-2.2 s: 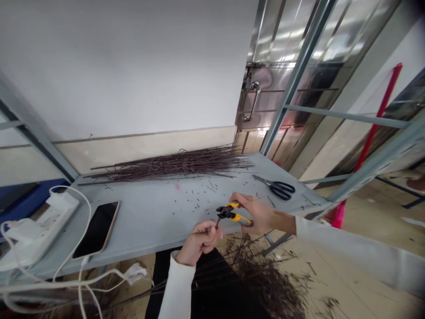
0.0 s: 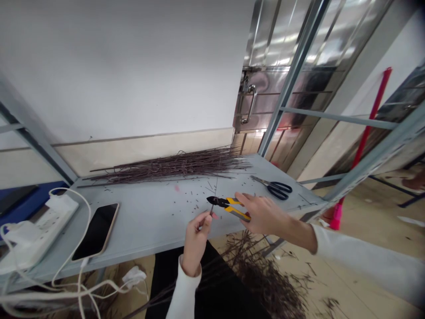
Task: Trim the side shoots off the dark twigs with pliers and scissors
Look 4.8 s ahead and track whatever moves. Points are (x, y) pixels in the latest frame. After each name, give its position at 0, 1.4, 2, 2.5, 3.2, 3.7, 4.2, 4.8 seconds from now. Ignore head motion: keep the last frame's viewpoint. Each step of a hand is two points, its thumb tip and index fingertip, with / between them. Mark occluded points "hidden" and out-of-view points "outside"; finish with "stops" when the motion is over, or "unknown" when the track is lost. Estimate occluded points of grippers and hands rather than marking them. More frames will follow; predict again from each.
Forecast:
yellow and grey cutting pliers: (230, 206) (235, 210) (233, 206) (233, 210) (237, 210) (237, 205) (242, 222) (236, 205)
left hand: (213, 215)/(215, 220) (213, 216)/(217, 223) (215, 216)/(219, 222) (212, 214)/(216, 222) (214, 216)/(217, 225) (215, 216)/(218, 224) (212, 219)/(210, 232) (212, 224)/(215, 237)
right hand: (244, 218)/(237, 205) (246, 231)/(238, 217) (247, 212)/(240, 203) (243, 232)/(240, 222) (250, 235)/(242, 220) (248, 211)/(242, 201) (253, 249)/(244, 231) (250, 214)/(239, 201)

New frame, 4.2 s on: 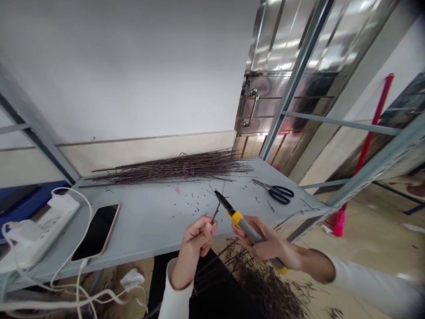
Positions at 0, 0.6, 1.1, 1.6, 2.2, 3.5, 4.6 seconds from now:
yellow and grey cutting pliers: (243, 225) (237, 208) (240, 214) (247, 221) (257, 225) (242, 207) (271, 230)
left hand: (212, 221)/(211, 235) (213, 226)/(216, 239) (210, 225)/(216, 237) (209, 223)/(216, 226) (205, 223)/(213, 215) (217, 220)/(221, 233) (207, 228)/(220, 224)
right hand: (254, 252)/(245, 234) (251, 217)/(240, 204) (255, 232)/(248, 215) (256, 241)/(246, 226) (269, 232)/(262, 234) (248, 214)/(242, 194) (282, 238)/(281, 249)

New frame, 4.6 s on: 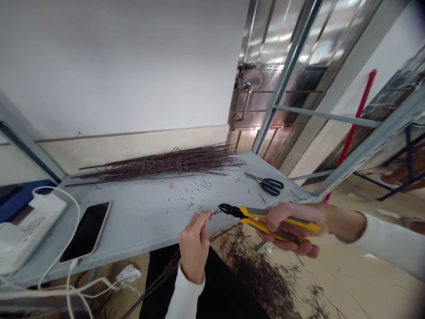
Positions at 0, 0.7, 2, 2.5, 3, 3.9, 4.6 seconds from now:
yellow and grey cutting pliers: (262, 222) (243, 208) (241, 219) (236, 209) (241, 222) (266, 203) (359, 205)
dark branched twig: (197, 248) (200, 250) (203, 251) (205, 256) (194, 254) (208, 258) (195, 244)
left hand: (201, 223)/(213, 218) (209, 218)/(214, 230) (214, 224)/(210, 238) (215, 232)/(204, 237) (201, 213)/(203, 223) (227, 238)/(237, 233) (196, 216)/(202, 213)
right hand: (272, 228)/(272, 239) (252, 213)/(245, 202) (251, 238)/(241, 223) (244, 208)/(238, 204) (260, 242)/(252, 235) (263, 217)/(268, 214) (349, 218)/(335, 209)

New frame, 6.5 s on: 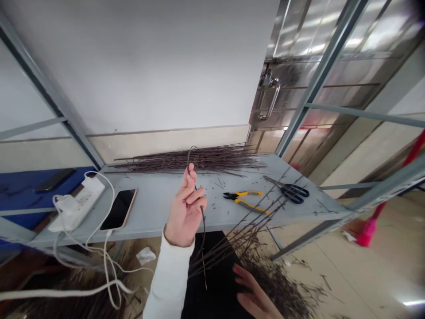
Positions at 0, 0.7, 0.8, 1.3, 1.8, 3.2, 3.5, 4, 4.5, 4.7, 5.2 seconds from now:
dark branched twig: (216, 244) (211, 227) (204, 223) (201, 198) (200, 200) (200, 201) (200, 203) (200, 205) stops
left hand: (193, 178)/(192, 165) (166, 179)/(172, 175) (153, 191)/(156, 186) (134, 201)/(117, 200) (131, 203)/(123, 200) (116, 198)/(119, 199) (117, 201)/(119, 200) (123, 199)/(120, 199) (124, 202)/(119, 200) (122, 205)/(120, 201) (119, 213)/(118, 200)
right hand: (234, 289)/(227, 265) (205, 229)/(201, 240) (204, 217)/(202, 228) (197, 192)/(198, 201) (196, 194)/(197, 203) (196, 196)/(196, 206) (195, 197)/(195, 208) stops

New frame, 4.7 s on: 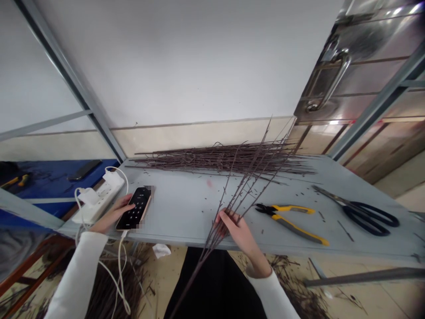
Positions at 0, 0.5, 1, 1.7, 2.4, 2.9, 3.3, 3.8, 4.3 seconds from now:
dark branched twig: (226, 217) (223, 218) (220, 212) (219, 221) (216, 222) (220, 219) (220, 215) (221, 220) (221, 219)
left hand: (137, 204)/(136, 197) (134, 213)/(134, 197) (166, 207)/(170, 199) (210, 220)/(211, 222) (207, 227)/(207, 226) (211, 211)/(212, 208) (220, 199)/(221, 197) (214, 193)/(216, 192) (214, 184)/(216, 182)
right hand: (220, 210)/(218, 222) (219, 211)/(217, 222) (212, 204)/(212, 217) (227, 207)/(223, 213) (222, 209)/(225, 214) (216, 220)/(218, 228) (214, 221)/(216, 228) (259, 205)/(260, 208) (297, 217)/(296, 206)

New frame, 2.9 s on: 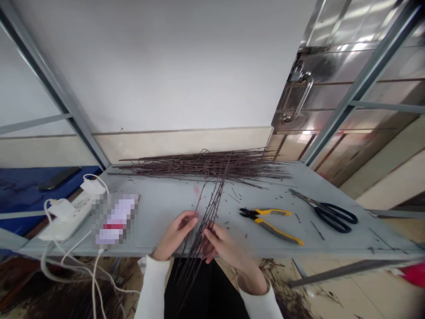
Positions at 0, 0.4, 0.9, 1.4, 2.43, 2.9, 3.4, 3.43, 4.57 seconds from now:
dark branched twig: (206, 227) (206, 222) (207, 227) (207, 227) (210, 231) (211, 237) (213, 241) (213, 241) (213, 246)
left hand: (197, 219)/(198, 216) (207, 206)/(208, 203) (200, 200)/(203, 199) (200, 191)/(203, 189) (204, 186)/(210, 181) (206, 186)/(207, 178) (206, 182)/(213, 182) stops
right hand: (202, 228)/(204, 236) (200, 228)/(202, 236) (243, 210)/(244, 213) (278, 221)/(277, 210) (282, 223)/(278, 210) (282, 223)/(278, 210) (278, 230)/(276, 210) (277, 231)/(276, 209) unknown

